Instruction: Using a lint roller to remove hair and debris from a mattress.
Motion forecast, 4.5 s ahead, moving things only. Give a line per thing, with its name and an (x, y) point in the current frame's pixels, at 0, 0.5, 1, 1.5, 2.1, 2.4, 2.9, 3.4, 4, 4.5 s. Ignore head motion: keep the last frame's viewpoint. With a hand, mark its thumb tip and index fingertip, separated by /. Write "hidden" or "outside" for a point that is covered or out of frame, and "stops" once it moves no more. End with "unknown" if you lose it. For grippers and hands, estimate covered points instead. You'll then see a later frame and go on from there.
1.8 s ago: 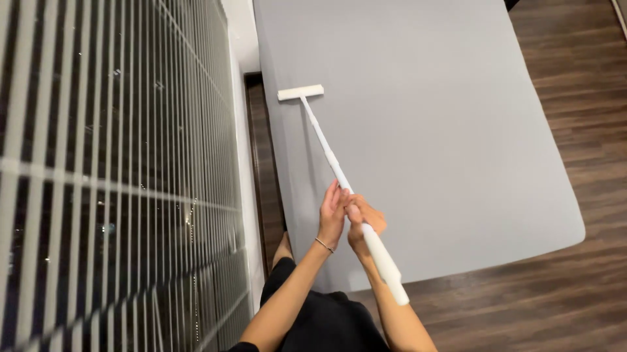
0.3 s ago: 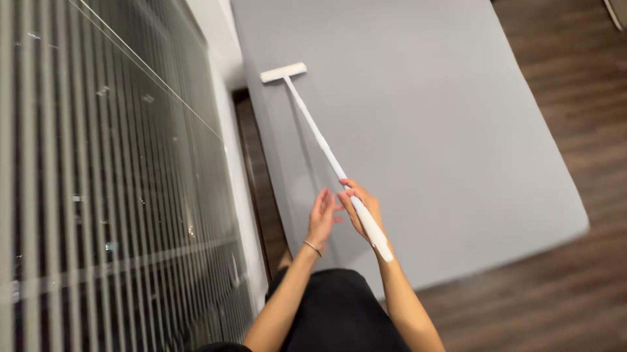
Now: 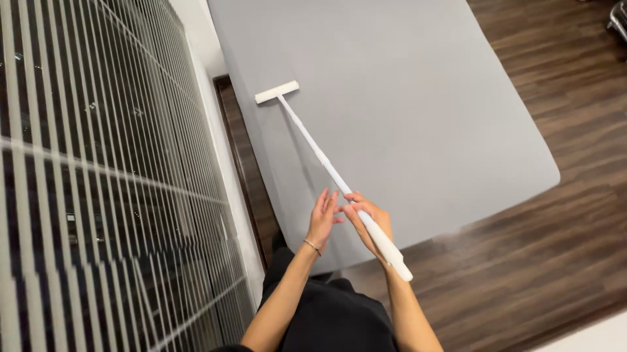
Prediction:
white long-handled lint roller: (329, 168) (348, 212) (407, 253) (463, 231) (443, 165) (441, 149) (437, 123) (411, 69) (423, 114) (463, 217)
left hand: (333, 196)/(328, 189) (358, 226)/(348, 212) (402, 246)/(404, 247) (456, 229)/(450, 220) (427, 197)/(416, 185) (412, 186)/(405, 176) (409, 175)/(403, 168) (405, 163)/(397, 157) (411, 167)/(406, 158) (439, 226)/(426, 194)
right hand: (347, 209)/(346, 208) (381, 248)/(380, 262) (493, 331)/(483, 339) (548, 293)/(538, 307) (473, 186)/(461, 201) (477, 175)/(467, 185) (477, 149)/(470, 169) (419, 86)/(423, 101) (442, 134)/(446, 147) (512, 225)/(515, 257)

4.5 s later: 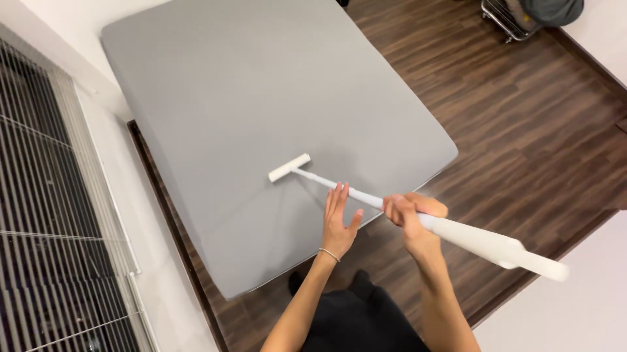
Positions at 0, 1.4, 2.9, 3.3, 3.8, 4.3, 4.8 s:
white long-handled lint roller: (361, 197) (594, 190) (566, 41) (545, 17) outside outside outside
left hand: (361, 211)/(345, 184) (545, 189)/(551, 172) (533, 61)/(527, 46) (517, 42)/(510, 29) outside outside outside
right hand: (399, 195)/(406, 222) outside (613, 7)/(616, 23) outside outside outside outside

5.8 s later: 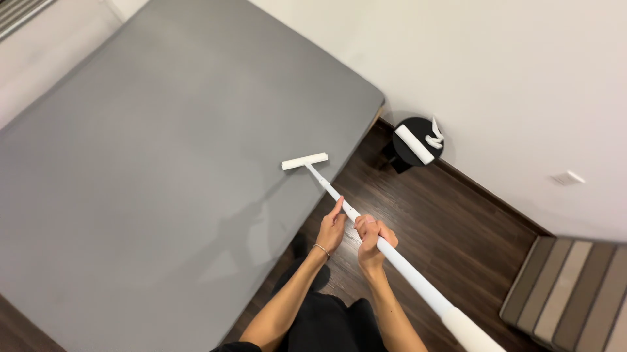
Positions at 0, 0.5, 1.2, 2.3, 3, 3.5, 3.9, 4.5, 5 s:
white long-handled lint roller: (353, 214) (340, 145) (299, 60) outside outside outside outside outside (349, 15)
left hand: (343, 216)/(342, 199) (339, 147)/(335, 144) (313, 82)/(306, 78) (281, 88)/(283, 86) (295, 69)/(298, 67) (304, 32)/(301, 30) (302, 63)/(299, 62) (315, 67)/(310, 62) (350, 50)/(333, 45)
right hand: (372, 221)/(368, 240) (352, 142)/(355, 159) (313, 68)/(317, 67) (249, 8)/(261, 14) outside outside outside outside outside

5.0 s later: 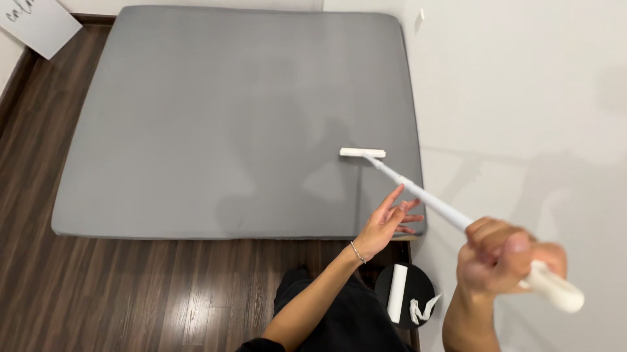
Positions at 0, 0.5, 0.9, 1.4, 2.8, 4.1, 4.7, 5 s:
white long-handled lint roller: (411, 188) (346, 208) (306, 166) (272, 101) (269, 24) (327, 266) (271, 320) (192, 320)
left hand: (403, 205)/(402, 185) (363, 225)/(355, 203) (327, 205)/(321, 186) (283, 167)/(286, 154) (273, 140)/(270, 136) (322, 281)/(320, 258) (290, 303)/(285, 278) (235, 304)/(231, 283)
right hand: (523, 239)/(527, 251) (411, 284)/(416, 293) (335, 210)/(342, 225) (287, 140)/(290, 155) (273, 63)/(282, 73) (357, 244)/(367, 277) (327, 306)/(337, 319) (232, 304)/(251, 313)

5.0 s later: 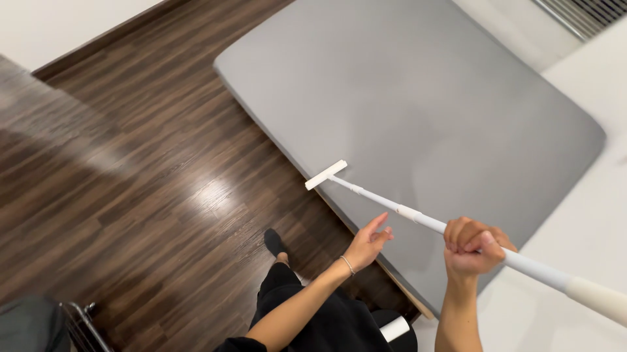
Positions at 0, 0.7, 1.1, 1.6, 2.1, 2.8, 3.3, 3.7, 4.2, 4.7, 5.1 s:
white long-handled lint roller: (411, 214) (300, 94) (254, 27) outside outside outside outside outside outside outside outside
left hand: (390, 231)/(386, 213) (284, 137)/(286, 129) (247, 98)/(251, 93) (211, 37)/(218, 37) outside outside outside outside outside outside outside
right hand: (483, 232)/(475, 251) (336, 82)/(337, 104) (281, 17)/(286, 39) outside outside outside outside outside outside outside outside

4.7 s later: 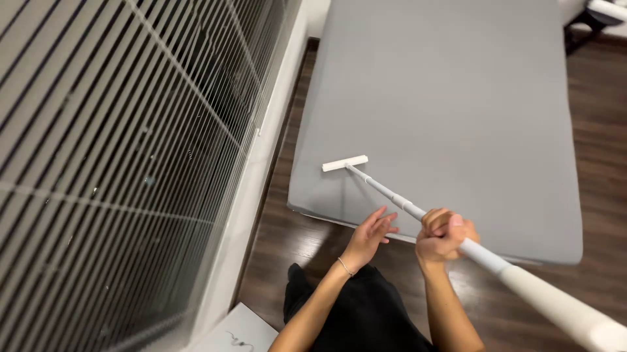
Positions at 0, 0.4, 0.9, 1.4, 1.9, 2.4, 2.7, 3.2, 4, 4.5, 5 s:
white long-handled lint roller: (407, 205) (396, 200) (378, 181) (365, 164) (368, 130) (356, 59) (354, 20) (348, 62) (339, 229) outside outside
left hand: (386, 221)/(384, 206) (386, 218)/(390, 203) (373, 197)/(378, 186) (370, 182)/(364, 168) (367, 147)/(367, 136) (330, 129)/(335, 127) (333, 148)/(336, 147) (329, 140)/(332, 135) (334, 210)/(336, 203) (353, 326)/(356, 304) outside
right hand: (457, 219)/(445, 235) (429, 216)/(418, 233) (391, 207)/(390, 219) (375, 197)/(371, 214) (371, 173)/(367, 184) (344, 103)/(345, 104) (345, 59)/(347, 62) (341, 114)/(341, 112) (338, 310)/(342, 300) outside outside

